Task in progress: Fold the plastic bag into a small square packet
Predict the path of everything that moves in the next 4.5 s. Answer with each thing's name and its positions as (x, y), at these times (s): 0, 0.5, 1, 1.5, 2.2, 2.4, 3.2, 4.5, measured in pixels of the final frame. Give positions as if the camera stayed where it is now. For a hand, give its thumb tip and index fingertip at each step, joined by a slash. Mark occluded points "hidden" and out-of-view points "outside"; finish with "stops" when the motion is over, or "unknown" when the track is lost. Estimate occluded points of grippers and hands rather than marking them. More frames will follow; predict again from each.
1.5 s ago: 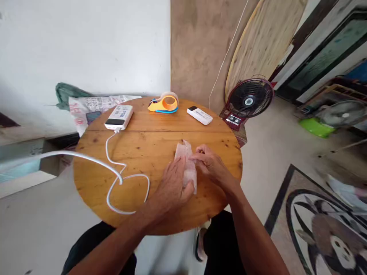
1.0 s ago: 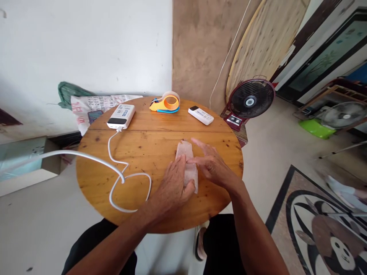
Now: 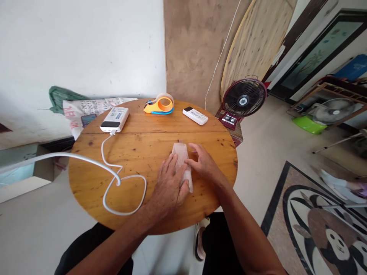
translucent plastic bag: (182, 165) (182, 163) (182, 163) (183, 161) (183, 158) (184, 159) (179, 159) (179, 157)
right hand: (187, 160)/(188, 145) (185, 151)/(187, 152) (182, 150)/(186, 153) (184, 147)/(187, 149) (186, 145)/(189, 147) (188, 152)/(193, 156) (180, 147)/(184, 147) (178, 144)/(180, 144)

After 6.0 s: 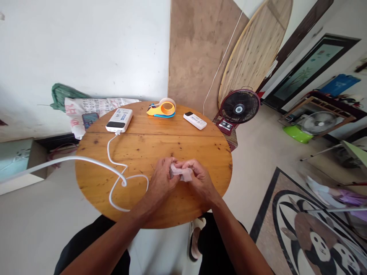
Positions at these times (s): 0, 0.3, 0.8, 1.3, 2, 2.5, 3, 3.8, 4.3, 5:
translucent plastic bag: (181, 173) (179, 178) (183, 177) (182, 179) (185, 181) (191, 179) (187, 182) (186, 186) (186, 186) (184, 184)
left hand: (177, 173)/(178, 163) (180, 173)/(175, 168) (174, 174)/(176, 169) (175, 183)/(178, 174) (182, 179)/(181, 176) (193, 182)/(195, 172) (190, 180)/(188, 175) (191, 182)/(190, 174) (190, 183)/(192, 176) (187, 176)/(186, 172)
right hand: (185, 171)/(183, 171) (185, 177)/(181, 177) (190, 175)/(185, 175) (189, 182)/(182, 181) (188, 191)/(187, 175) (194, 179)/(190, 171) (190, 178)/(187, 173) (190, 179)/(187, 176) (192, 175)/(190, 174) (191, 178)/(185, 178)

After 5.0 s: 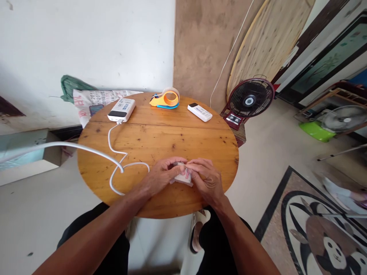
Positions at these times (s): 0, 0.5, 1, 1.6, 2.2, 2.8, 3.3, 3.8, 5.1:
translucent plastic bag: (183, 175) (181, 172) (179, 169) (180, 169) (183, 167) (191, 160) (190, 159) stops
left hand: (186, 167)/(187, 163) (183, 162)/(187, 160) (183, 162)/(184, 159) (184, 163)/(183, 160) (179, 163)/(180, 153) (180, 169)/(186, 161) (181, 170)/(188, 162) (178, 170)/(186, 163) (184, 176)/(194, 161)
right hand: (191, 169)/(185, 168) (186, 177)/(183, 169) (184, 176)/(181, 170) (187, 176)/(182, 169) (191, 172)/(186, 165) (198, 164)/(193, 157) stops

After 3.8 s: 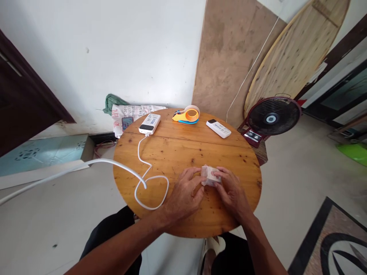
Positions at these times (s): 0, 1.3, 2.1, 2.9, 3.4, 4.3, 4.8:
left hand: (199, 187)/(207, 181) (205, 194)/(215, 180) (203, 192)/(215, 180) (203, 191)/(215, 181) (202, 191)/(214, 180) stops
right hand: (217, 182)/(214, 174) (216, 183)/(214, 175) (216, 184)/(213, 176) (217, 184)/(211, 175) (218, 183)/(210, 177) (217, 184)/(215, 172) (234, 178)/(233, 175)

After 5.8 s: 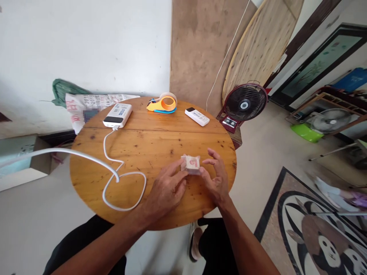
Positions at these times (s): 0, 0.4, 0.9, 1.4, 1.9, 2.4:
left hand: (182, 180)/(192, 173) (172, 164)/(173, 160) (172, 164)/(172, 158) (171, 161)/(171, 157) (173, 166)/(173, 159) (183, 168)/(176, 155)
right hand: (203, 168)/(204, 165) (223, 157)/(217, 157) (219, 158)/(215, 152) (196, 171)/(204, 149) (191, 173)/(198, 150) (188, 177)/(197, 154)

